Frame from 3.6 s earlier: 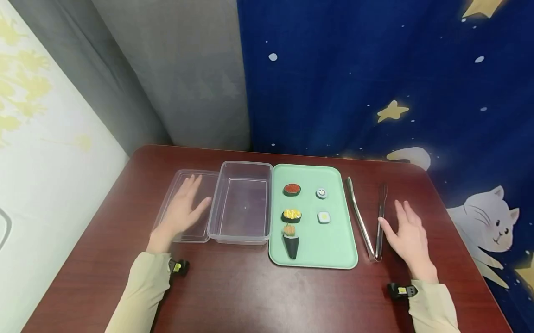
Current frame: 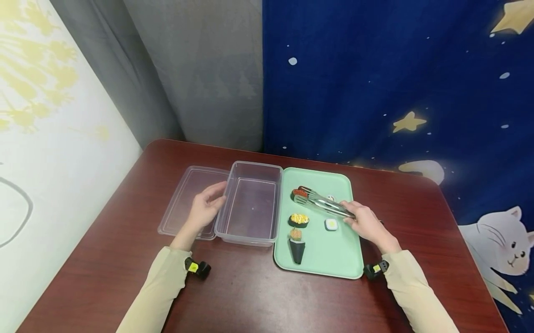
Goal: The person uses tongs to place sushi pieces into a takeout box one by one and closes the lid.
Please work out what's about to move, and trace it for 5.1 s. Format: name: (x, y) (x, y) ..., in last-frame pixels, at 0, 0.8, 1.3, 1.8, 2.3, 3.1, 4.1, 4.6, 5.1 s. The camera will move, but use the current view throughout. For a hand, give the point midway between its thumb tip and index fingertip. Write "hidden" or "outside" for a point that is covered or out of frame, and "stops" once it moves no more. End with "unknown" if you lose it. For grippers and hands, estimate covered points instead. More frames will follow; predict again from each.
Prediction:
metal tongs: (328, 203) (332, 191) (311, 181) (289, 181) (279, 180) (277, 182) (311, 184) (338, 195) (353, 206)
red roe sushi: (300, 195) (302, 181) (279, 172) (253, 175) (243, 179) (245, 186) stops
right hand: (338, 211) (344, 199) (321, 186) (295, 182) (283, 177) (281, 179) (315, 186) (346, 200) (362, 215)

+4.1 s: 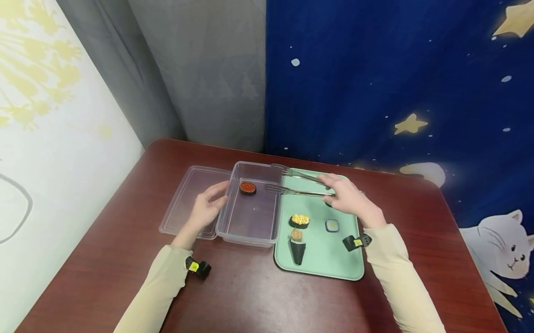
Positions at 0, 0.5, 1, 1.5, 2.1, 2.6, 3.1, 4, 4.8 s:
metal tongs: (312, 185) (338, 196) (354, 207) (361, 212) (361, 212) (361, 208) (350, 200) (309, 186) (294, 180)
round maki roll: (329, 203) (329, 203) (329, 203) (329, 203) (331, 200) (330, 195) (318, 188) (273, 179) (263, 185)
right hand: (316, 187) (347, 201) (363, 216) (368, 220) (369, 220) (369, 216) (360, 209) (316, 189) (299, 177)

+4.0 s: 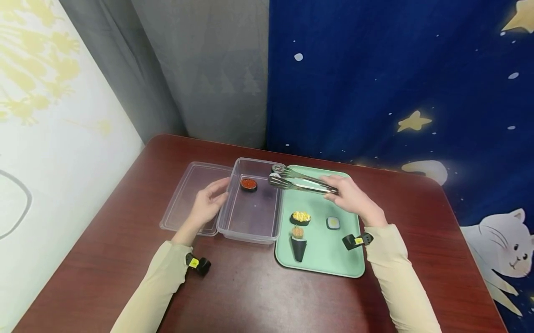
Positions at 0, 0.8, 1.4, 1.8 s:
metal tongs: (310, 183) (296, 177) (287, 176) (288, 175)
round maki roll: (275, 177) (264, 182) (265, 185) (268, 186)
right hand: (318, 187) (301, 175) (294, 176) (292, 176)

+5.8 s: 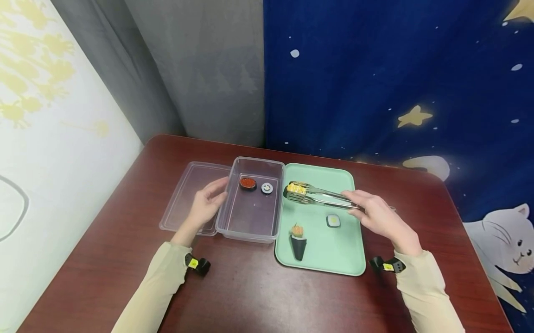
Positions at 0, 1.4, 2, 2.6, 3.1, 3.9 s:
metal tongs: (330, 198) (283, 194) (279, 193) (275, 193) (275, 193) (278, 190)
yellow corn sushi: (295, 191) (245, 194) (242, 196) (242, 198) stops
right hand: (342, 204) (288, 194) (282, 191) (281, 192) (281, 193) (281, 188)

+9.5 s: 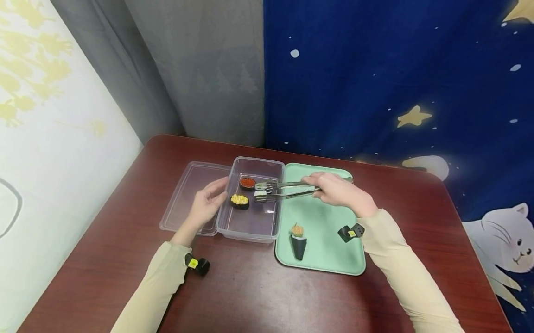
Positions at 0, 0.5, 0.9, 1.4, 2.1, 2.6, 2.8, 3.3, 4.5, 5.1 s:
metal tongs: (299, 189) (291, 186) (287, 187) (287, 187) (308, 193) (327, 206) (333, 213) (343, 235) (331, 260) (317, 267)
right hand: (303, 187) (298, 185) (294, 186) (293, 187) (313, 193) (332, 209) (339, 217) (347, 239) (341, 269) (329, 279)

